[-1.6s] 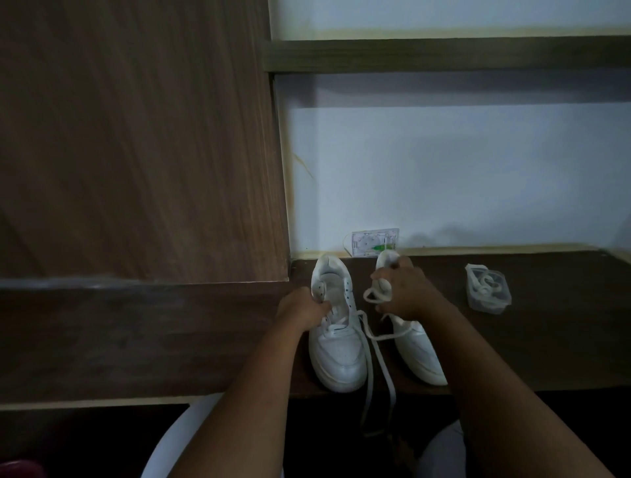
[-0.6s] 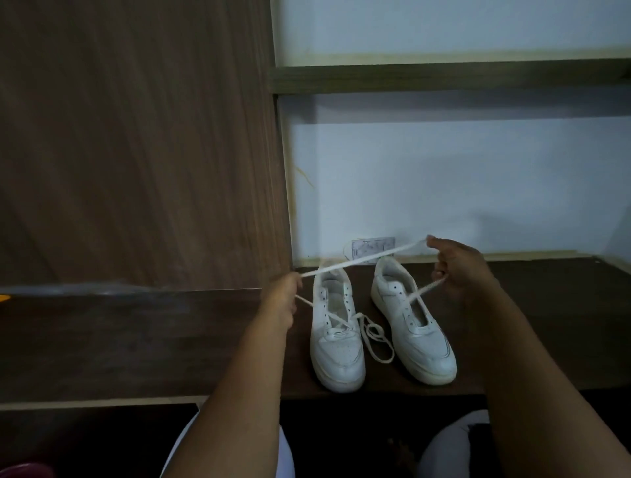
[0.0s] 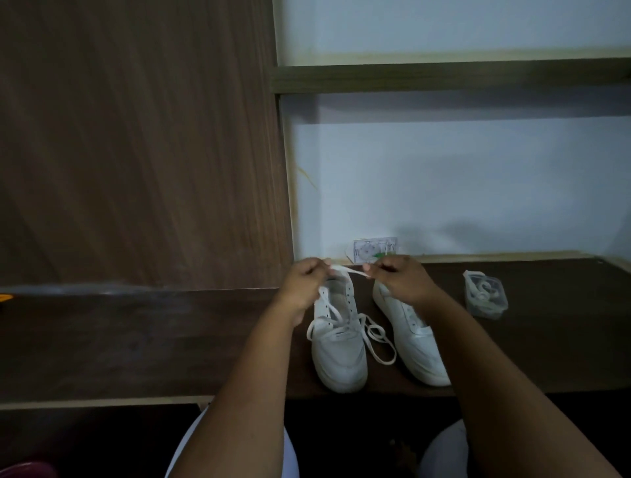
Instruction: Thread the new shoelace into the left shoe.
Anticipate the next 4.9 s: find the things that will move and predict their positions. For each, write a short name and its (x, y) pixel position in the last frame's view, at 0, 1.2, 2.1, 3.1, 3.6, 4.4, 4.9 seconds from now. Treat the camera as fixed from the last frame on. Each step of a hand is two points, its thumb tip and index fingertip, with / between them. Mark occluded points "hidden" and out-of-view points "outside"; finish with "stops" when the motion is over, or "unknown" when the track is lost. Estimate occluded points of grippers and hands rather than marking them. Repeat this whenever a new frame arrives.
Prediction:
white shoelace: (345, 320) (369, 316) (340, 333) (334, 328) (340, 331) (325, 331) (337, 333)
left hand: (331, 261)/(338, 274) (346, 317)/(346, 322) (330, 320)/(329, 321) (226, 272)/(232, 264) (337, 326)/(333, 325) (313, 303)/(301, 303) (308, 318)/(307, 321)
right hand: (362, 265)/(369, 279) (389, 251)/(389, 252) (344, 317)/(343, 323) (345, 306)/(337, 314) (335, 301)/(349, 324) (351, 295)/(340, 311) (351, 290)/(337, 304)

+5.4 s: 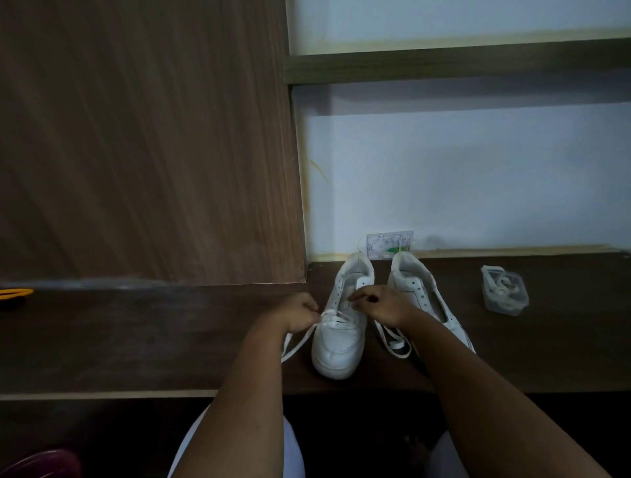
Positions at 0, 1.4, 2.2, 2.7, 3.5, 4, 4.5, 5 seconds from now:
white shoelace: (333, 320) (340, 322) (371, 321) (368, 326) (373, 334) (371, 331) stops
left hand: (320, 320)/(319, 314) (331, 280)/(326, 275) (366, 296)/(378, 287) (357, 274)/(350, 264) (345, 308)/(356, 303) (344, 307)/(356, 302) (342, 307)/(356, 306) (352, 301)/(354, 300)
right hand: (352, 303)/(346, 302) (336, 293)/(331, 281) (368, 272)/(358, 260) (365, 270)/(362, 279) (373, 301)/(374, 299) (368, 309)/(369, 308) (361, 305)/(367, 311) (364, 285)/(366, 293)

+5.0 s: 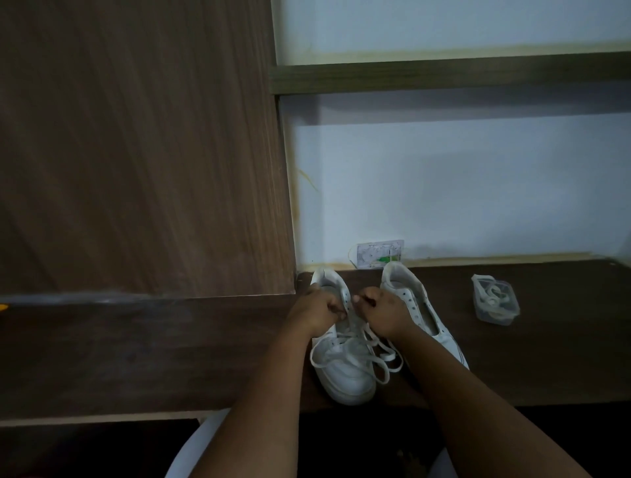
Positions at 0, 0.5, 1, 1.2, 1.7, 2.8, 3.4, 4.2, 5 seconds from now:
white shoelace: (359, 345) (347, 338) (337, 341) (349, 338) (335, 326) (353, 332) (339, 329) (347, 328) (322, 338)
left hand: (342, 313)/(344, 313) (292, 274)/(297, 272) (333, 293)/(338, 291) (343, 320)/(341, 315) (274, 280)/(275, 281) (338, 315)/(337, 304) (349, 283)/(348, 283) (302, 277)/(304, 298) (308, 290)/(313, 298)
right hand: (354, 297)/(356, 305) (352, 305)/(348, 308) (362, 290)/(350, 306) (360, 294)/(348, 306) (354, 313)/(350, 307) (360, 286)/(361, 292) (346, 275)/(347, 261) (364, 320)/(375, 317) (308, 328)/(307, 328)

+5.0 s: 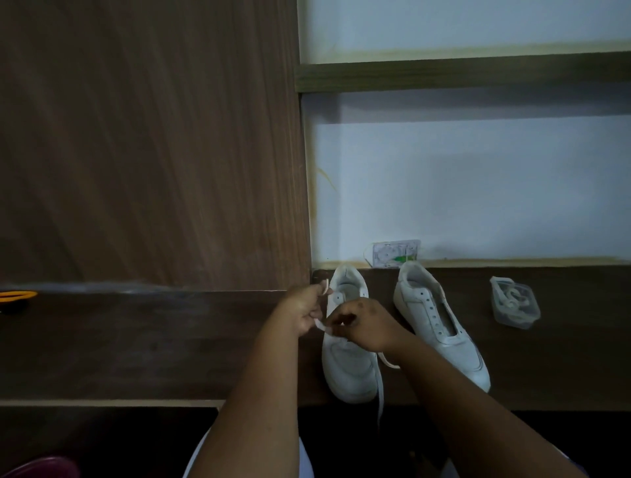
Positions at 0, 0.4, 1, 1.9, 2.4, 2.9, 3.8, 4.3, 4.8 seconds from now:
white shoelace: (340, 334) (333, 340) (338, 338) (338, 344) (343, 341) (342, 341) (357, 334) (369, 310) (371, 321)
left hand: (326, 287)/(331, 294) (334, 306)/(332, 308) (310, 322)/(307, 320) (329, 312)/(331, 315) (333, 317)/(330, 314) (331, 306)/(336, 321) (339, 304)/(341, 310) stops
right hand: (327, 324)/(325, 324) (339, 316)/(346, 314) (343, 319)/(341, 317) (347, 321)/(342, 317) (347, 321)/(339, 317) (342, 318)/(341, 318) (349, 318)/(351, 317) (478, 245)/(471, 249) (384, 315)/(399, 306)

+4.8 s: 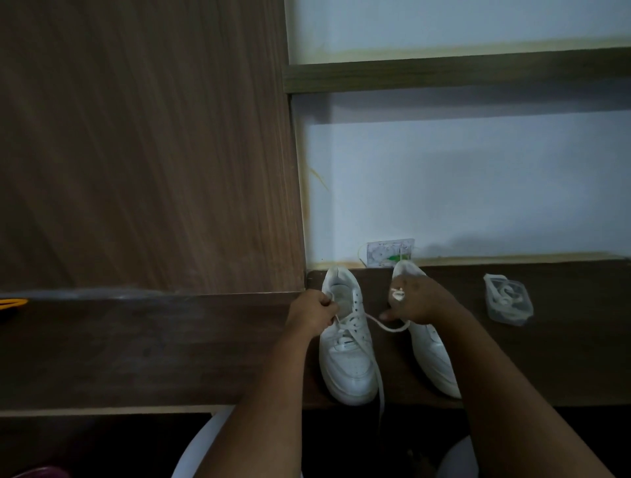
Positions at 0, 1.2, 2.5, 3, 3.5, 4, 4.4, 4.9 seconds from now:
white shoelace: (365, 321) (332, 344) (348, 323) (349, 324) (356, 321) (360, 317) (356, 331) (337, 336)
left hand: (335, 304)/(335, 314) (308, 324)/(319, 337) (349, 281)/(347, 273) (366, 296)/(366, 302) (363, 275)/(364, 283) (333, 293)/(326, 298) (335, 305)/(333, 307) (336, 306)/(334, 306)
right hand: (378, 316)/(392, 306) (349, 317)/(340, 318) (361, 270)/(359, 272) (381, 240)/(372, 253) (371, 247)/(369, 266) (412, 230)/(409, 237) (342, 307)/(342, 309) (345, 311)/(339, 316)

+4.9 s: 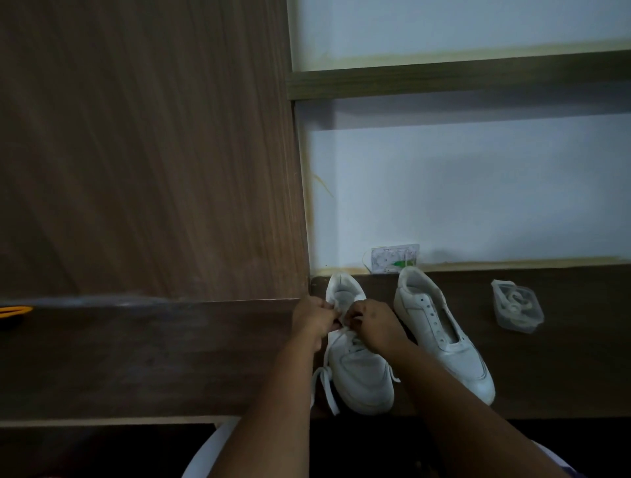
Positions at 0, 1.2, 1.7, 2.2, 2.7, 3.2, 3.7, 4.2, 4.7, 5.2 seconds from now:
white sneaker: (357, 347) (356, 346) (357, 346) (345, 342) (366, 344) (368, 343) stops
white shoelace: (343, 345) (334, 342) (326, 313) (323, 333) (321, 362) (324, 371) (351, 306) (335, 327) (347, 308) (356, 328)
left hand: (341, 313)/(339, 314) (343, 318)/(340, 320) (246, 270)/(257, 276) (290, 324)/(274, 320) (334, 332)/(341, 340) (346, 361)/(346, 368) (330, 266)/(339, 264) (324, 286)/(327, 283) (308, 264)/(312, 252) (338, 280)/(328, 283)
right hand: (350, 319)/(344, 324) (359, 298)/(351, 306) (369, 293)/(357, 305) (351, 311)/(351, 308) (370, 311)/(363, 306) (374, 304)/(360, 307) (354, 303)/(344, 312) (399, 280)/(393, 285) (377, 338)/(367, 313) (385, 284)/(383, 286)

